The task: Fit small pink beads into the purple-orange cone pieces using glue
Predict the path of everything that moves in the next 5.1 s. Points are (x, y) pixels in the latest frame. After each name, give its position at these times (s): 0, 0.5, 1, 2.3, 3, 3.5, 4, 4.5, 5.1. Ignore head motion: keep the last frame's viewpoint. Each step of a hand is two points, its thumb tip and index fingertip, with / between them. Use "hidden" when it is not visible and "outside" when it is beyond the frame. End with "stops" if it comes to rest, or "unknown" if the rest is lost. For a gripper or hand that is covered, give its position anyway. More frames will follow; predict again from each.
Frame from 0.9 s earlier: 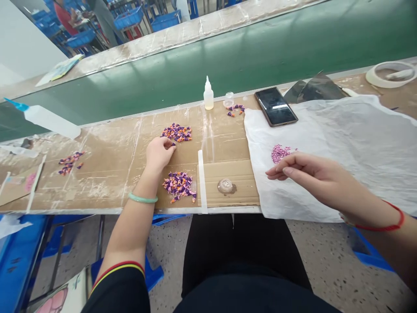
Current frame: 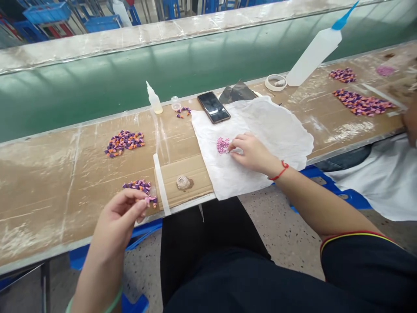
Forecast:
purple-orange cone piece: (147, 201) (165, 212) (192, 214) hidden hidden (183, 211) (178, 211) (165, 219) (177, 228)
small pink bead: hidden hidden hidden (205, 203) (206, 208) (195, 208) (185, 208) (174, 208) hidden
left hand: (153, 201)/(144, 199) (172, 212)/(168, 212) (195, 204)/(194, 207) (209, 207)/(208, 212) (204, 208)/(205, 214) (191, 215)/(187, 210) (185, 213)/(182, 209) (169, 228)/(165, 220) (182, 237)/(175, 231)
right hand: (233, 153)/(230, 154) (228, 153)/(230, 156) (224, 155)/(227, 160) (209, 206)/(208, 211) (210, 206)/(216, 215) (188, 181)/(193, 187) (186, 179)/(188, 181) (172, 206)/(180, 208) (187, 221)/(193, 228)

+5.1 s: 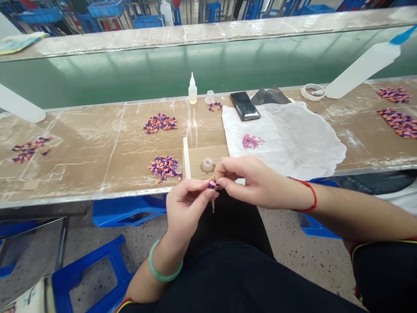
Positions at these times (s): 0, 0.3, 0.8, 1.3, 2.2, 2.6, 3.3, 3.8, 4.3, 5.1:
purple-orange cone piece: hidden hidden hidden hidden hidden hidden (173, 161) (196, 190) (206, 195) (222, 192)
left hand: (217, 190)/(210, 187) (219, 190)/(213, 188) (216, 187)/(210, 185) (217, 182)/(211, 177) (167, 136)/(169, 135) (172, 128)/(173, 130) (181, 164)/(178, 164) (201, 190)/(197, 193) (209, 192)/(206, 197) (242, 176)/(241, 184)
right hand: (220, 182)/(225, 188) (221, 183)/(226, 189) (216, 182)/(221, 189) (222, 164)/(224, 172) (246, 147)/(247, 152) (256, 146)/(256, 152) (256, 153)/(255, 156) (248, 149)/(245, 152) (246, 150)/(246, 153) (246, 172)/(245, 180)

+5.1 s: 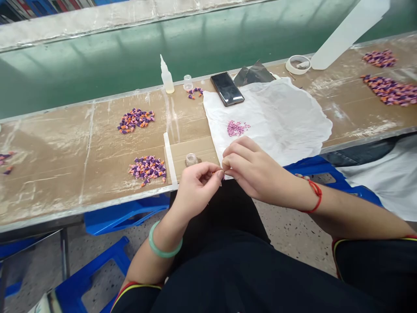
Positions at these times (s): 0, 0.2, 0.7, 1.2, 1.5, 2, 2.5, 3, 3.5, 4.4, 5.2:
purple-orange cone piece: (204, 192) (208, 191) (220, 187) hidden hidden hidden hidden (183, 182) (172, 191) (178, 198) (181, 190)
left hand: (223, 172)/(224, 180) (222, 175)/(220, 183) (224, 179)/(219, 189) (215, 184)/(215, 193) (216, 184)/(216, 195) (205, 181)/(208, 184) (190, 185)/(191, 186) (187, 182)/(184, 183) (173, 195)/(172, 191) (181, 200)/(175, 199) (181, 192)/(176, 191)
right hand: (227, 168)/(227, 177) (226, 173)/(228, 179) (224, 178)/(226, 184) (225, 182)/(227, 189) (226, 186)/(228, 190) (219, 183)/(222, 188) (200, 153)/(203, 155) (192, 156)/(198, 158) (182, 183)/(186, 187) (191, 195)/(193, 202) (187, 187)/(191, 193)

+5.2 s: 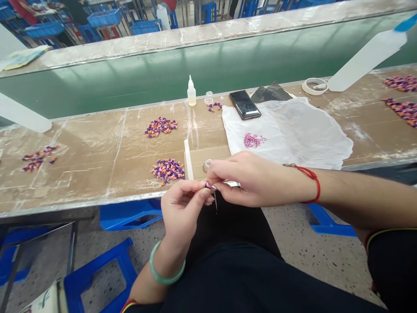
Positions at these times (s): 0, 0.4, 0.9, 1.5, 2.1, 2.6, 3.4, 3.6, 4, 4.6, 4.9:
purple-orange cone piece: (209, 186) (194, 173) hidden hidden hidden hidden hidden hidden hidden hidden hidden
purple-orange cone piece: hidden hidden hidden (153, 128) (196, 173) (212, 185) (256, 182) (252, 183) (249, 191) (241, 199) (243, 200)
left hand: (210, 187)/(206, 186) (201, 174)/(195, 171) (162, 149)/(162, 145) (158, 131)/(157, 132) (196, 168)/(194, 174) (216, 186)/(214, 188) (258, 174)/(255, 160) (255, 175)/(250, 167) (258, 181)/(246, 182) (239, 191)/(237, 201) (244, 191)/(238, 200)
right hand: (215, 184)/(218, 190) (233, 151)/(230, 147) (257, 137)/(254, 140) (268, 136)/(264, 142) (260, 147)/(256, 149) (255, 144)/(256, 151) (254, 160)/(257, 165) (252, 163)/(249, 164) (255, 173)/(250, 180) (247, 189)/(243, 191) (247, 191)/(250, 197)

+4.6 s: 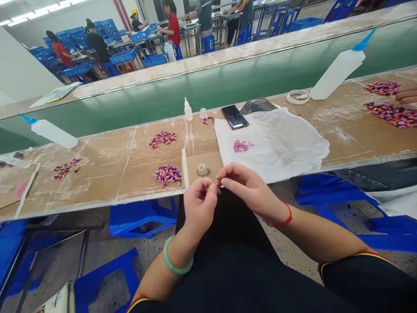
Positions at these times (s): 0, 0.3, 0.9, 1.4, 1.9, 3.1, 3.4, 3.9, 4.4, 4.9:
purple-orange cone piece: (218, 190) (220, 191) (211, 194) (197, 183) (198, 184) (202, 178) (202, 178) (203, 177) (203, 176) hidden
left hand: (216, 184)/(216, 193) (220, 184)/(217, 192) (212, 188)/(209, 195) (201, 183)/(199, 186) (200, 186)/(200, 185) (204, 184)/(199, 178) (204, 182)/(200, 177) (204, 180)/(201, 177) (201, 178)/(204, 174) (165, 151)/(166, 150)
right hand: (220, 182)/(219, 183) (223, 184)/(225, 189) (215, 188)/(218, 192) (206, 166)/(212, 169) (204, 166)/(208, 167) (208, 177)/(209, 182) (208, 177)/(208, 182) (207, 177)/(209, 181) (217, 166)/(216, 170) (227, 156)/(224, 162)

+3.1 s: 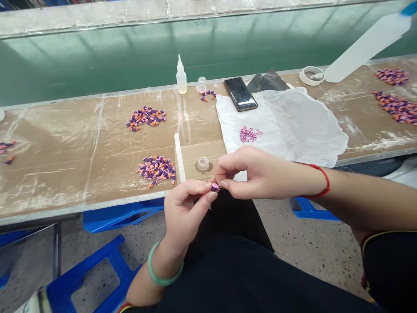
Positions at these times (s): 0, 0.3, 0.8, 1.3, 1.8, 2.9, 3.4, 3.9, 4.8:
purple-orange cone piece: hidden hidden hidden hidden hidden (159, 139) (177, 159) (196, 182) (244, 180)
left hand: (215, 193)/(213, 190) (216, 191)/(214, 188) (217, 189)/(214, 187) (210, 184)/(218, 183) (150, 138)/(151, 135) (168, 144)/(157, 143) (185, 161)/(177, 169) (197, 179)/(194, 185) (250, 167)/(247, 159)
right hand: (223, 186)/(225, 192) (224, 187)/(223, 193) (222, 186)/(225, 192) (235, 169)/(233, 175) (241, 150)/(236, 158) (268, 137)/(264, 139) (257, 143)/(255, 145) (253, 143)/(253, 145) (252, 157)/(257, 161)

